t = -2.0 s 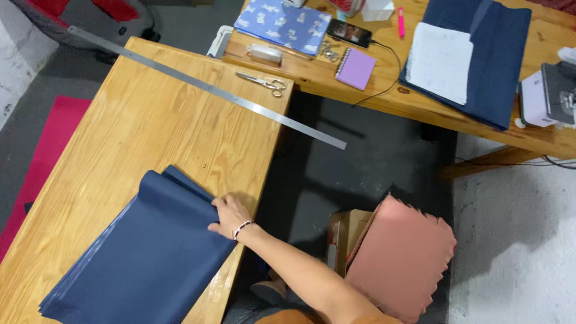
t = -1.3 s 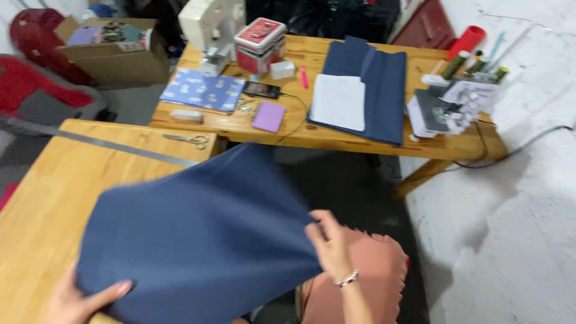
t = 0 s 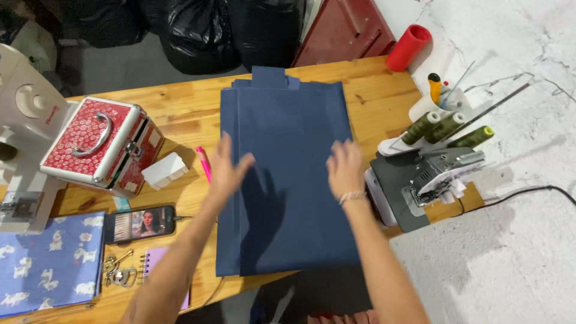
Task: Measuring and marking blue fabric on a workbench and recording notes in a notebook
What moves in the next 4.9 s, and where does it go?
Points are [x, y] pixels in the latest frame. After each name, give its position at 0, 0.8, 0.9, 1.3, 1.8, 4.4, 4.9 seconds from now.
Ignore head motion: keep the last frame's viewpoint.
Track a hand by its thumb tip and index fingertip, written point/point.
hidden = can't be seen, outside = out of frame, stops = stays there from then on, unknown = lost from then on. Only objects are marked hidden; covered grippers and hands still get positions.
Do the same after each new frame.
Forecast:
left hand: [251, 158]/[226, 136] outside outside outside outside outside unknown
right hand: [331, 160]/[339, 145] outside outside outside outside unknown

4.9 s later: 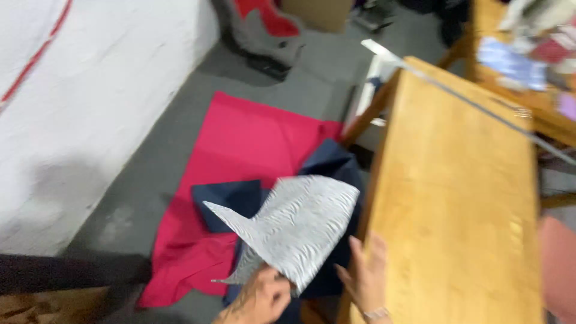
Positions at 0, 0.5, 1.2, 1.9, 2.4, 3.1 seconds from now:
zebra-print fabric piece: [292, 229] outside outside outside outside outside
left hand: [283, 291]/[279, 297] outside outside outside outside outside
right hand: [339, 267]/[353, 240] outside outside outside outside [525, 315]/[519, 310]

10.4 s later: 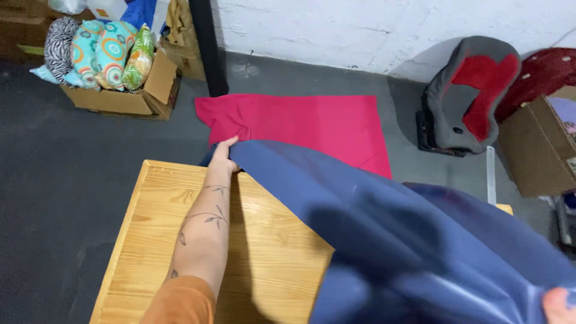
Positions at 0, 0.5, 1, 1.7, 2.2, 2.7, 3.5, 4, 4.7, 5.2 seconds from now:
L-shaped blue fabric sheet: [405, 243] [393, 198] [315, 267] [299, 259] [306, 273] outside outside outside [334, 280] [331, 280]
left hand: [240, 135]/[240, 142] [161, 37]/[171, 40] [18, 217]/[4, 185] [129, 291]/[135, 289] outside outside outside outside [303, 289]/[337, 278] outside

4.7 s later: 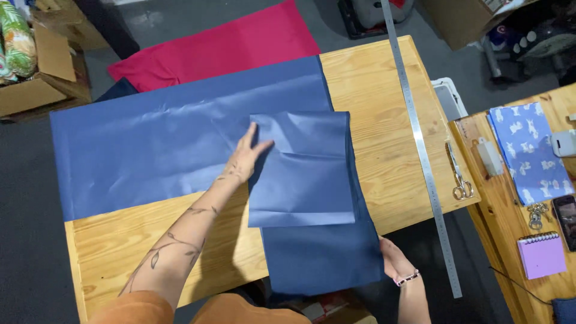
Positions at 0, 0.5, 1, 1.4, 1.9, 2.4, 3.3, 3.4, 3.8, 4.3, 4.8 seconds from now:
L-shaped blue fabric sheet: [270, 144] [266, 142] [282, 161] [278, 153] [276, 139] [282, 127] [292, 128] [290, 127] [289, 132] [292, 120] [298, 133]
left hand: [246, 161]/[270, 140] [274, 225]/[284, 199] [274, 95]/[264, 85] [264, 141]/[235, 126] [261, 138]/[242, 115] [263, 122]/[258, 102] [301, 167]/[295, 145] [306, 175]/[300, 152] [307, 188]/[302, 164] [308, 169]/[303, 144] [391, 219]/[393, 199]
right hand: [384, 235]/[362, 234] [358, 229]/[360, 225] [381, 305]/[382, 300] [387, 300]/[381, 298] [427, 256]/[431, 255] [410, 217]/[422, 213] [441, 239]/[442, 235] [446, 246]/[445, 242] [430, 240]/[437, 243] [431, 214]/[443, 210] [503, 217]/[504, 214]

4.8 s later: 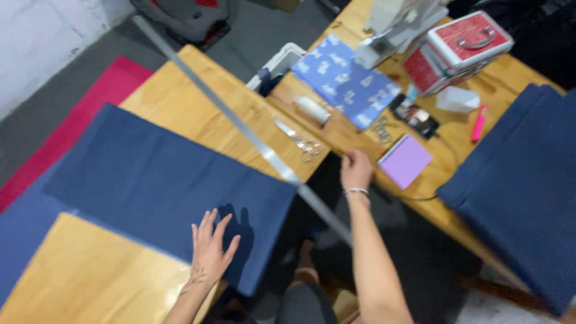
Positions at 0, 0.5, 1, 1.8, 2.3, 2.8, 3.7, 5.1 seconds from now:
folded navy fabric: [517, 193] [517, 193] [517, 193] [517, 193] [517, 193] [517, 193] [517, 193] [530, 193]
small purple spiral notebook: [405, 161] [405, 161] [408, 162] [331, 161] [239, 229] [184, 264] [401, 191] [474, 146]
orange pen with clear cap: hidden [350, 120] [447, 173] [362, 168] [278, 163] [239, 197] [481, 184] outside
left hand: [239, 236]/[232, 216] [346, 195]/[343, 185] [417, 173]/[397, 147] [325, 137]/[344, 148] [205, 205]/[228, 205] [157, 254]/[188, 251] [377, 182]/[371, 173] [561, 166]/[536, 160]
right hand: [348, 157]/[347, 154] [357, 131]/[355, 135] [423, 173]/[418, 179] [368, 168]/[376, 159] [262, 217]/[287, 199] [223, 238]/[240, 227] [443, 205]/[471, 204] [555, 206]/[569, 204]

